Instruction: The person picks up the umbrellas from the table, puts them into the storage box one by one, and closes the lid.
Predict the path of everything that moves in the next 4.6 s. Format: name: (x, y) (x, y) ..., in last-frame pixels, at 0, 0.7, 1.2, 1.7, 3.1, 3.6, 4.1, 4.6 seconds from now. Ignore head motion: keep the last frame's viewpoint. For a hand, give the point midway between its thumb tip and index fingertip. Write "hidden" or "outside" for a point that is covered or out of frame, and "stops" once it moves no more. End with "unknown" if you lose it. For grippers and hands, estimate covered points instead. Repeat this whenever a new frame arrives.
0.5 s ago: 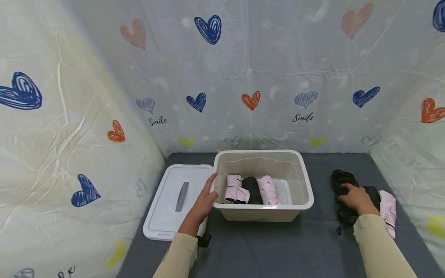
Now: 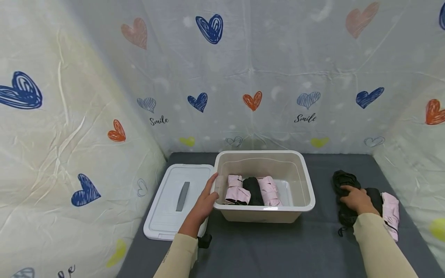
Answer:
loosely folded black umbrella: (347, 198) (345, 197) (345, 200) (343, 195) (333, 174) (320, 167) (303, 162) (291, 159)
right hand: (324, 190) (320, 190) (321, 192) (319, 187) (306, 168) (294, 164) (279, 160) (268, 159)

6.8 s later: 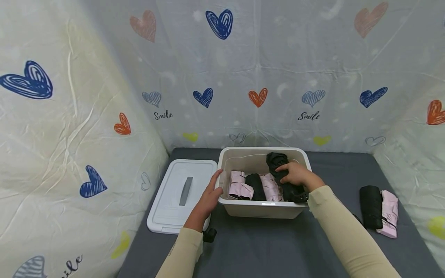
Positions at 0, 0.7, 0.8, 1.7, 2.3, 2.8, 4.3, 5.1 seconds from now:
tightly rolled black umbrella: (371, 207) (371, 207) (371, 207) (371, 207) (371, 207) (371, 207) (372, 203) (364, 200)
right hand: (263, 174) (269, 170) (270, 170) (293, 166) (319, 172) (336, 180) (347, 198) (339, 197)

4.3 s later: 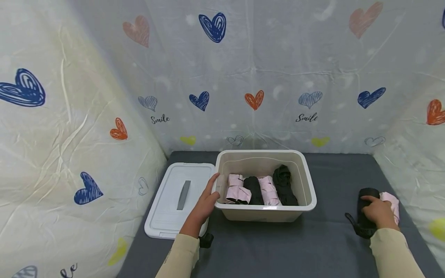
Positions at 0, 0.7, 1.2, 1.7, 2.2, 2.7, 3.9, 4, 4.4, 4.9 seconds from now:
tightly rolled black umbrella: (367, 209) (360, 206) (353, 208) (344, 200) (338, 192) (333, 184) (297, 169) (293, 169) (282, 170) (279, 177)
right hand: (347, 201) (338, 200) (332, 199) (321, 193) (316, 185) (312, 178) (279, 169) (275, 169) (265, 170) (260, 172)

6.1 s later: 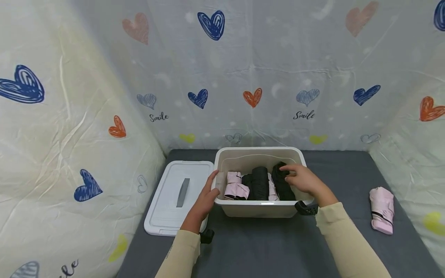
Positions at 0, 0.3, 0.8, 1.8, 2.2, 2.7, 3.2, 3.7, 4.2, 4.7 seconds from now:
folded pink umbrella: (382, 210) (382, 210) (382, 210) (382, 210) (382, 210) (382, 210) (387, 206) (387, 207) (386, 209) (371, 211)
right hand: (268, 171) (272, 172) (283, 175) (324, 178) (339, 182) (350, 189) (353, 195) (356, 201) (356, 203) (344, 202)

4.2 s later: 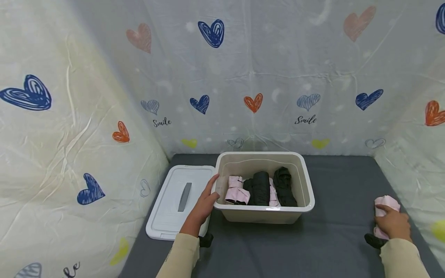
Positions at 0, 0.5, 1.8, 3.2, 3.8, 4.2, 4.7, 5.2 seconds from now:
folded pink umbrella: (386, 216) (370, 218) (329, 187) (285, 171) (273, 173) (265, 177) (259, 181) (243, 189)
right hand: (360, 209) (348, 208) (312, 179) (269, 168) (256, 170) (247, 174) (241, 180) (242, 179)

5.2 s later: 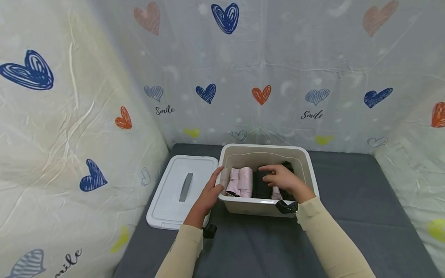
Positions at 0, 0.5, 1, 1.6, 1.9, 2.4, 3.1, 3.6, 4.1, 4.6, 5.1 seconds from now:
left hand: (210, 174) (210, 174) (211, 173) (207, 168) (198, 167) (188, 172) (177, 179) (174, 181) stops
right hand: (247, 172) (250, 174) (254, 176) (266, 181) (272, 185) (279, 191) (282, 201) stops

